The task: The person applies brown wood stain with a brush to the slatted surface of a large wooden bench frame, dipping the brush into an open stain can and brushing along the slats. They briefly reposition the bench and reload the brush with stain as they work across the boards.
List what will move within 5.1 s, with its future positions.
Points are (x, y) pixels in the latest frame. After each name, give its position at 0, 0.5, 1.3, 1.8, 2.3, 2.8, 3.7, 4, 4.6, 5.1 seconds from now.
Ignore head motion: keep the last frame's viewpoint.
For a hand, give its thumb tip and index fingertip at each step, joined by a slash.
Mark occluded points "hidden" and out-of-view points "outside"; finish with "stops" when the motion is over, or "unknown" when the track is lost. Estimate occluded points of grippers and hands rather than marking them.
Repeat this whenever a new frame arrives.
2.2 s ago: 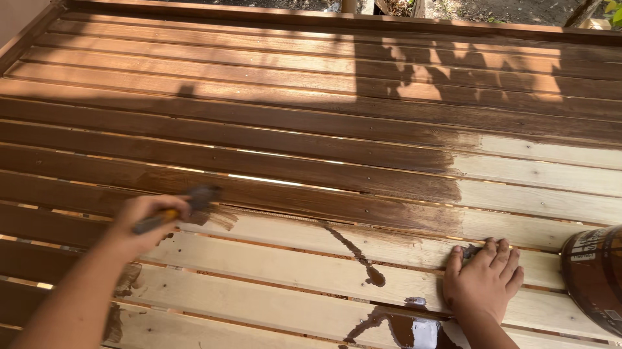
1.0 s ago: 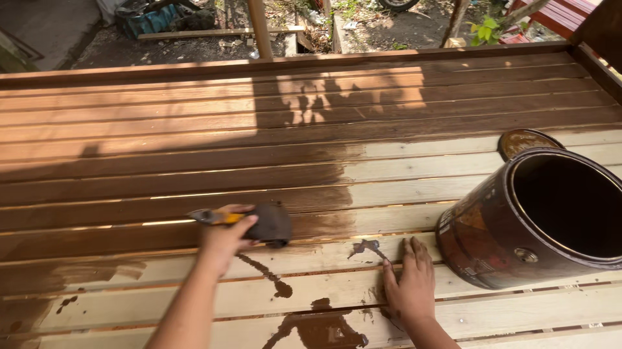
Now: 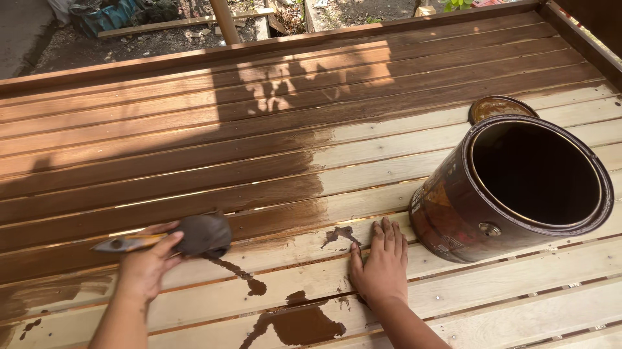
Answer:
yellow-handled brush wrapped in cloth: (180, 238) (217, 228) (476, 126) (473, 208) (499, 165) (424, 163) (103, 290) (89, 271) (136, 262) (141, 262)
open brown stain can: (510, 191) (510, 191) (459, 187) (442, 209) (461, 190) (479, 184) (448, 210) stops
left hand: (184, 234)/(182, 223) (220, 230)/(216, 216) (496, 114)/(484, 98) (455, 229)/(461, 215) (509, 173)/(510, 162) (396, 166)/(405, 157) (107, 285)/(96, 275) (92, 277)/(86, 253) (160, 268)/(157, 263) (159, 273)/(156, 255)
right hand: (355, 245)/(379, 223) (392, 259)/(414, 246) (512, 210)/(538, 197) (493, 249)/(522, 214) (500, 214)/(529, 194) (563, 210)/(559, 207) (361, 243)/(379, 218) (365, 240)/(382, 217) (372, 237)/(389, 214) (370, 239)/(388, 214)

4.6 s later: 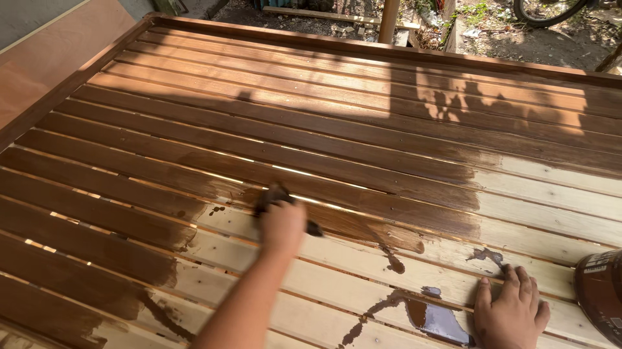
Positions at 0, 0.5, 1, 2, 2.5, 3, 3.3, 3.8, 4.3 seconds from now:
yellow-handled brush wrapped in cloth: (277, 202) (278, 203) (270, 203) (266, 201) (245, 187) (211, 187) (189, 178) (328, 205) (259, 198)
left hand: (293, 215)/(290, 210) (287, 219)/(289, 203) (280, 223)/(279, 195) (281, 214)/(280, 199) (259, 196)/(257, 193) (206, 194)/(220, 162) (196, 180)/(198, 172) (335, 196)/(336, 206) (263, 187)/(263, 189)

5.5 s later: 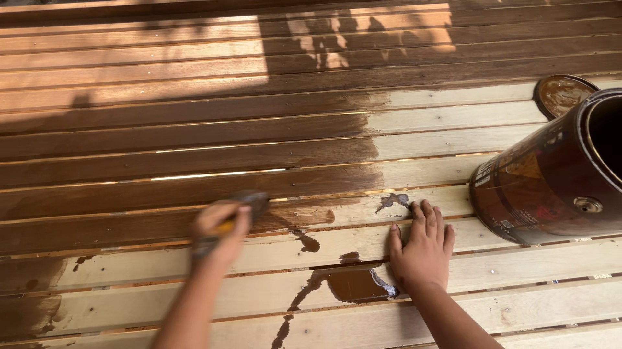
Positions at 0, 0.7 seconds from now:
yellow-handled brush wrapped in cloth: (236, 217) (322, 226)
left hand: (243, 211)/(240, 210) (336, 225)/(333, 223)

